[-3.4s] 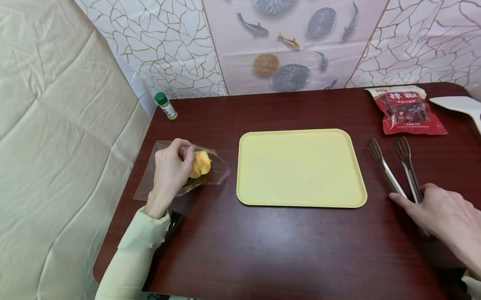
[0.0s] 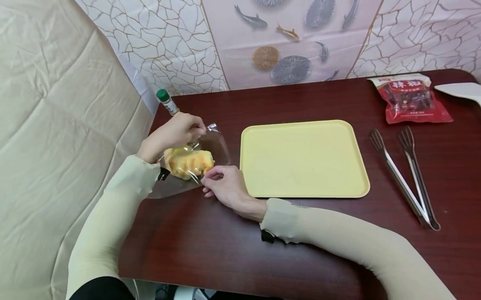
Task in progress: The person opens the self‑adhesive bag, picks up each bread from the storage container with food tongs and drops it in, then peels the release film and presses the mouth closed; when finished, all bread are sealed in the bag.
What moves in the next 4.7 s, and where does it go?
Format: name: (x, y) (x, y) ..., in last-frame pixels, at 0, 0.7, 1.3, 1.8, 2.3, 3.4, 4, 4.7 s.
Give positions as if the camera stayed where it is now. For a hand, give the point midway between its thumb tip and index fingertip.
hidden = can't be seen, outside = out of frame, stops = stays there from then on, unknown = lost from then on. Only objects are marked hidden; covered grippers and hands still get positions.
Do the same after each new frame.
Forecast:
clear plastic bag with bread: (189, 162) (186, 143) (188, 143) (192, 145) (196, 143) (195, 154) (192, 160) (192, 160)
left hand: (209, 133) (153, 115) (145, 117) (146, 120) (150, 124) (165, 117) (175, 117) (180, 119)
right hand: (207, 180) (221, 140) (220, 122) (231, 120) (234, 115) (235, 98) (175, 113) (187, 113)

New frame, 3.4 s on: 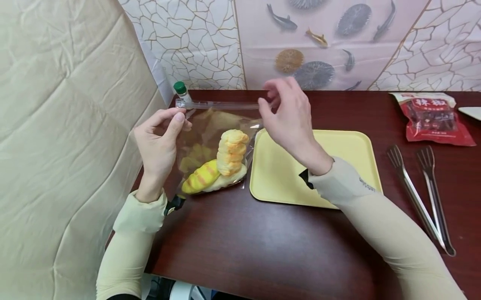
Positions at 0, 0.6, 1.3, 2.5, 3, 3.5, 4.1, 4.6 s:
thin clear release film strip: hidden hidden hidden (214, 111) (217, 112) (245, 109) (289, 108) (315, 116)
left hand: (191, 113) (201, 114) (207, 117) (209, 116) (208, 116) (200, 115) (194, 114) (190, 114)
right hand: (262, 100) (203, 110) (216, 111) (224, 109) (228, 107) (267, 106) (327, 103) (360, 114)

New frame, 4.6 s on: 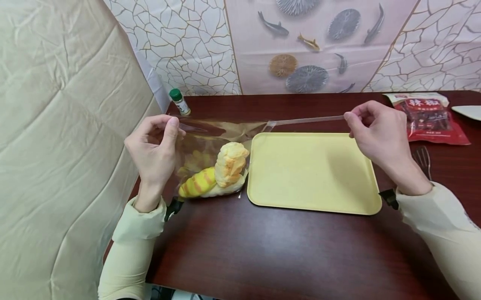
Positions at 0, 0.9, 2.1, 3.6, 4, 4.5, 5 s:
thin clear release film strip: (308, 120) (326, 133) (329, 158) stops
left hand: (183, 121) (194, 122) (194, 122) (190, 128) (186, 131) (192, 128) (202, 130)
right hand: (353, 116) (366, 132) (264, 144) (274, 138) (273, 141) (272, 140) (218, 134)

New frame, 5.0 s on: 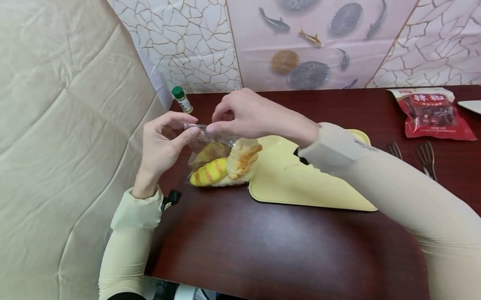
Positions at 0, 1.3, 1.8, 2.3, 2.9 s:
clear plastic bag with bread: (222, 157) (219, 155) (217, 157) (208, 173) hidden
left hand: (203, 126) (195, 129) (188, 135) (180, 137) unknown
right hand: (219, 130) (265, 143) (266, 144) (254, 150) unknown

